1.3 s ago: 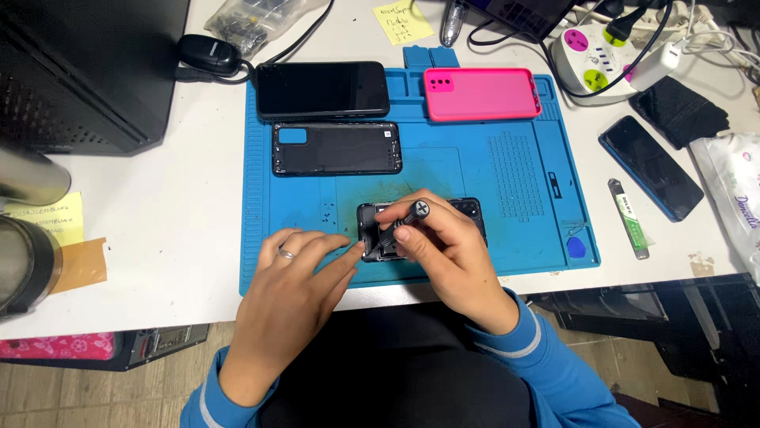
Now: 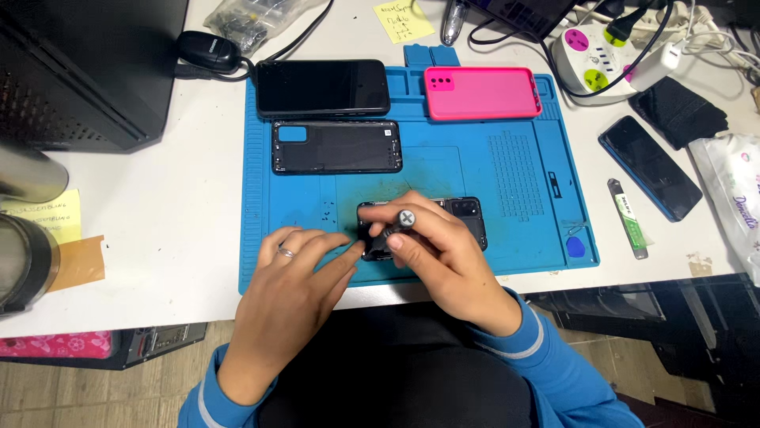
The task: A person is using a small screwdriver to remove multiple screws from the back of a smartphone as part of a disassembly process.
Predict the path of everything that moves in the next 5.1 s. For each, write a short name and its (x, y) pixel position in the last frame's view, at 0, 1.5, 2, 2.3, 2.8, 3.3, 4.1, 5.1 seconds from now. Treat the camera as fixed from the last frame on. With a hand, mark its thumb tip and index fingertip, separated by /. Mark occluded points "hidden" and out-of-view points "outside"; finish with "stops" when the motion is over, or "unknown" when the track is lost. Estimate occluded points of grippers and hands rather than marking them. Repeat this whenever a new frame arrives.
small black precision screwdriver: (391, 234) (384, 230) (390, 237) (395, 240) (397, 230) (393, 225) (361, 202) (358, 201)
right hand: (391, 237)/(363, 213) (387, 239)/(380, 232) (395, 239)/(381, 233) (401, 242)/(386, 235) (404, 232)/(396, 223) (397, 223)/(387, 216) (355, 190)/(367, 198) (347, 188)/(363, 197)

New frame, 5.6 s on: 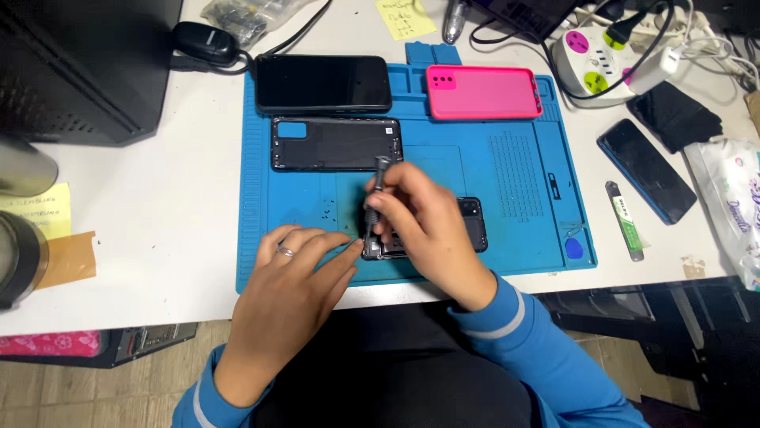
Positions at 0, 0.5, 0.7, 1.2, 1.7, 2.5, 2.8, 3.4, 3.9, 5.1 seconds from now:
small black precision screwdriver: (374, 204) (380, 210) (380, 211) (387, 232) (385, 235) (387, 232) (382, 230) (403, 250) (404, 289) (396, 301)
right hand: (373, 196)/(377, 199) (381, 206)/(387, 209) (381, 207)/(386, 208) (383, 234)/(370, 236) (375, 242)/(384, 228) (375, 244)/(376, 218) (381, 245)/(370, 223) (404, 253)/(396, 243) (406, 300)/(400, 287) (400, 313)/(395, 308)

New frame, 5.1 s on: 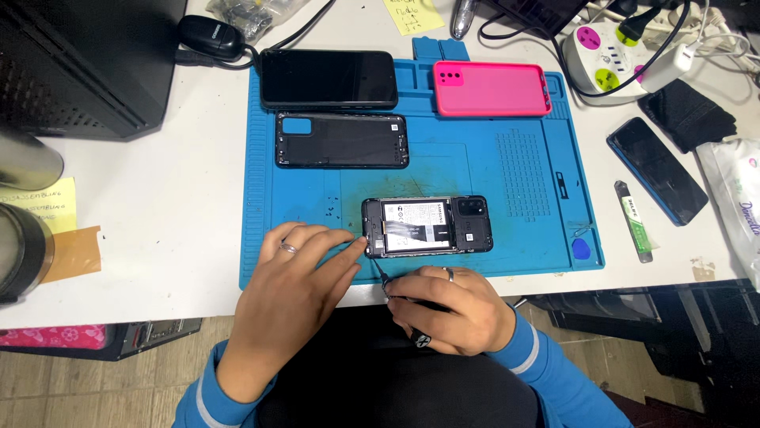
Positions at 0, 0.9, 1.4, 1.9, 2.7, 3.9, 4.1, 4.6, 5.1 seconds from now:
left hand: (358, 267)/(361, 247) (357, 266)/(362, 248) (357, 268)/(362, 247) (358, 267)/(362, 246) (358, 266)/(362, 246) (357, 267)/(362, 247) (358, 265)/(362, 244) (362, 257)/(365, 252) (333, 207)/(337, 202)
right hand: (402, 314)/(397, 309) (398, 317)/(401, 318) (396, 315)/(400, 313) (399, 315)/(402, 308) (389, 313)/(398, 321) (395, 314)/(403, 312) (395, 315)/(403, 313) (399, 318)/(406, 324) (404, 316)/(414, 310)

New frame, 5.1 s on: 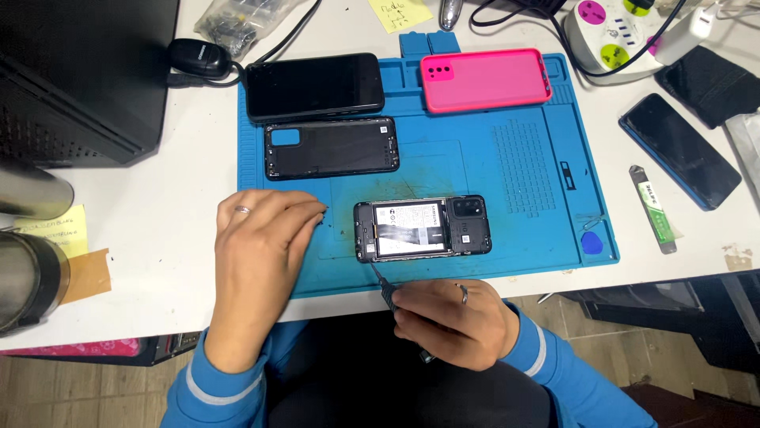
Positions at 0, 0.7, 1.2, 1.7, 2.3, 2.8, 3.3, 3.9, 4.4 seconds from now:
small black precision screwdriver: (398, 309) (482, 248) (485, 243) (435, 285) (410, 296) (409, 288) (397, 269) (394, 315) (402, 312)
left hand: (320, 217)/(322, 211) (347, 263)/(338, 219) (368, 263)/(349, 176) (377, 266)/(368, 195) (375, 267)/(373, 225) (373, 267)/(373, 224) (372, 268)/(371, 230) (374, 268)/(371, 221) (376, 260)/(370, 231)
right hand: (397, 323)/(404, 317) (489, 260)/(488, 241) (502, 247)/(500, 235) (436, 294)/(437, 284) (413, 313)/(407, 296) (416, 303)/(414, 286) (389, 283)/(392, 269) (394, 323)/(405, 329) (400, 321)/(411, 321)

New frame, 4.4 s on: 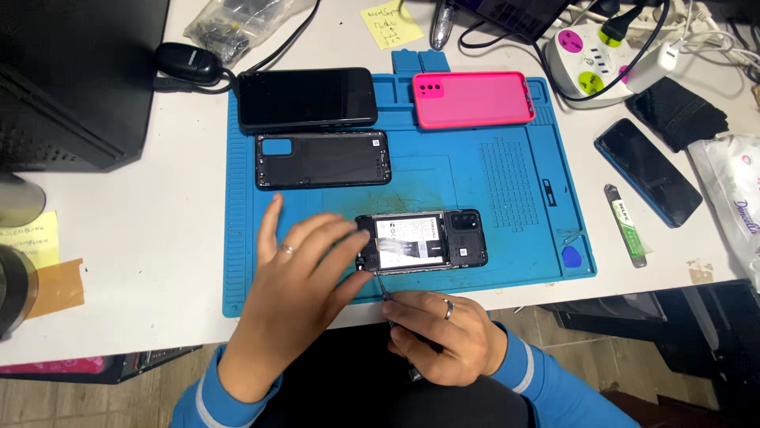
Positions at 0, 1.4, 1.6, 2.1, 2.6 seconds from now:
small black plastic phone speaker cover: (368, 244) (315, 230) (312, 229) (321, 248) (342, 252)
left hand: (370, 271)/(365, 242) (290, 221)/(286, 240) (285, 220)/(284, 237) (299, 265)/(295, 261) (334, 297)/(325, 291)

